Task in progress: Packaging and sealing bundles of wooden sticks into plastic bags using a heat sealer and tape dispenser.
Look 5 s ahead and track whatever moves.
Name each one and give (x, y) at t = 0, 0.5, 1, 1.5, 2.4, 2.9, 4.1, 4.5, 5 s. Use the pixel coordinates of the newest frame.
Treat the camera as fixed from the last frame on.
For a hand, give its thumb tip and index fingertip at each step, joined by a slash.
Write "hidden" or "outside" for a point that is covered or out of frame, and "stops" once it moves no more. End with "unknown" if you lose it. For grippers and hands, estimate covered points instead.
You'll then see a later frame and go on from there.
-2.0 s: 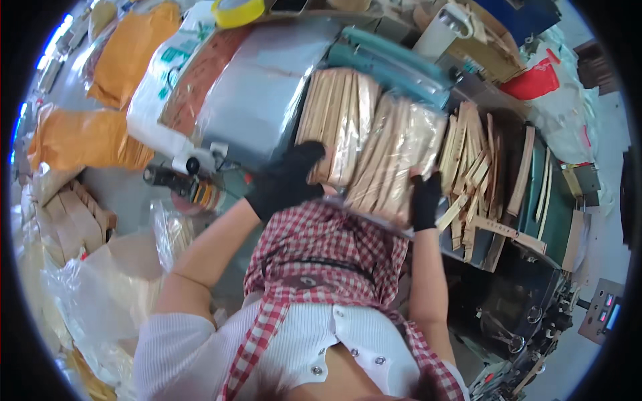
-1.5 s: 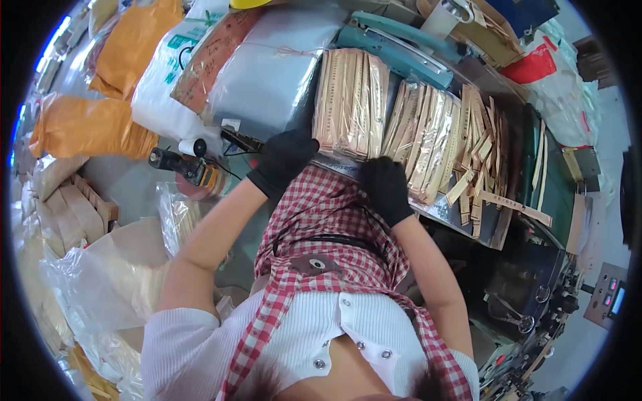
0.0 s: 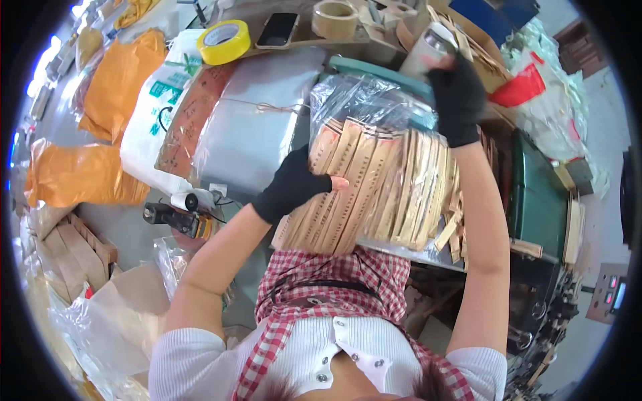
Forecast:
clear bag of paper-sleeved sticks: (411, 188) (411, 188) (411, 188) (411, 188) (365, 168) (368, 155) stops
clear bag of paper-sleeved sticks: (339, 182) (355, 150) (359, 145) (351, 145) (308, 153) stops
bundle of paper-sleeved sticks: (453, 206) (453, 206) (453, 206) (453, 206) (453, 206) (456, 201) (502, 218) (511, 201) (444, 241)
left hand: (346, 184)/(339, 153) (369, 121)/(366, 106) (342, 140)/(334, 125) (345, 152)/(343, 136) (399, 187)/(401, 162) (472, 174)/(463, 179) (451, 254)/(479, 146) (474, 254)/(492, 135) (441, 239)/(447, 188)
right hand: (428, 67)/(438, 66) (433, 89)/(441, 89) (433, 98)/(437, 91) (429, 125)/(460, 116) (477, 236)/(477, 235) (452, 177)/(458, 180) (455, 229)/(481, 183) (447, 214)/(489, 172) (451, 216)/(476, 156)

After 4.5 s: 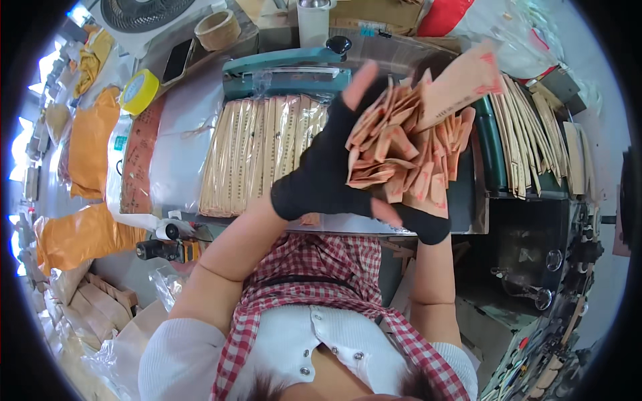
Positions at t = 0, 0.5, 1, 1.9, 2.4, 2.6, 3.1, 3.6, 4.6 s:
bundle of paper-sleeved sticks: (409, 140) (298, 222) (257, 278) (270, 257) (280, 258) (276, 256) (274, 256) (247, 253) (297, 239)
clear plastic bag: hidden hidden hidden hidden (188, 153) (191, 155) (191, 159) (179, 179) (292, 208)
left hand: (393, 226)/(367, 66) (326, 218)/(342, 152) (266, 237)/(286, 202) (268, 202)/(254, 198) (195, 199)/(188, 192) (193, 195)/(188, 191) (183, 187)/(183, 188) (207, 175)/(212, 172) (287, 292)/(288, 287)
right hand: (366, 181)/(414, 113) (320, 188)/(357, 101) (256, 228)/(252, 203) (255, 175)/(249, 180) (271, 186)/(272, 178) (268, 183)/(273, 177) (269, 183)/(273, 177) (242, 197)/(237, 185) (317, 270)/(320, 240)

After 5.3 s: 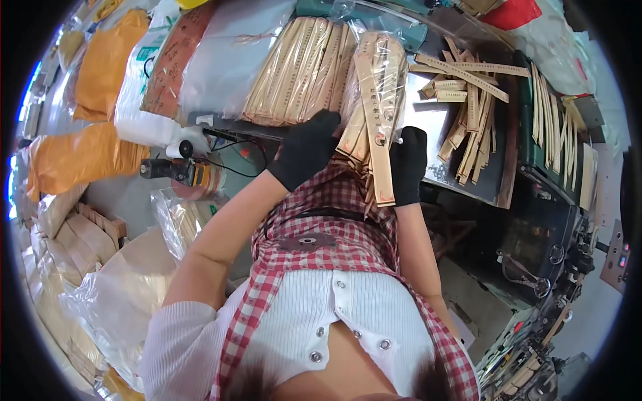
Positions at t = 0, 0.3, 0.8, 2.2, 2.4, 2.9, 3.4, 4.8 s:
teal heat sealer with lever arm: (366, 12) (366, 12) hidden outside outside outside outside outside
bundle of paper-sleeved sticks: (374, 112) (372, 170) (454, 132) (353, 65) (344, 57) (347, 59) (339, 72) hidden
clear plastic bag: (374, 90) (370, 170) (466, 119) (346, 66) (340, 59) (344, 59) (341, 70) hidden
bundle of paper-sleeved sticks: (468, 112) (468, 112) (468, 112) (468, 112) (468, 112) (468, 112) (468, 112) (453, 107)
left hand: (336, 147)/(336, 134) (311, 227)/(306, 221) (446, 38)/(446, 40) (359, 18)/(360, 21) (343, 19)/(347, 24) (301, 51)/(308, 54) (325, 72)/(319, 63) (495, 95)/(473, 92)
right hand: (394, 148)/(401, 135) (396, 234)/(403, 225) (542, 115)/(541, 107) outside (415, 5)/(425, 2) (405, 14)/(431, 8) (372, 85)/(397, 74) (473, 96)/(480, 107)

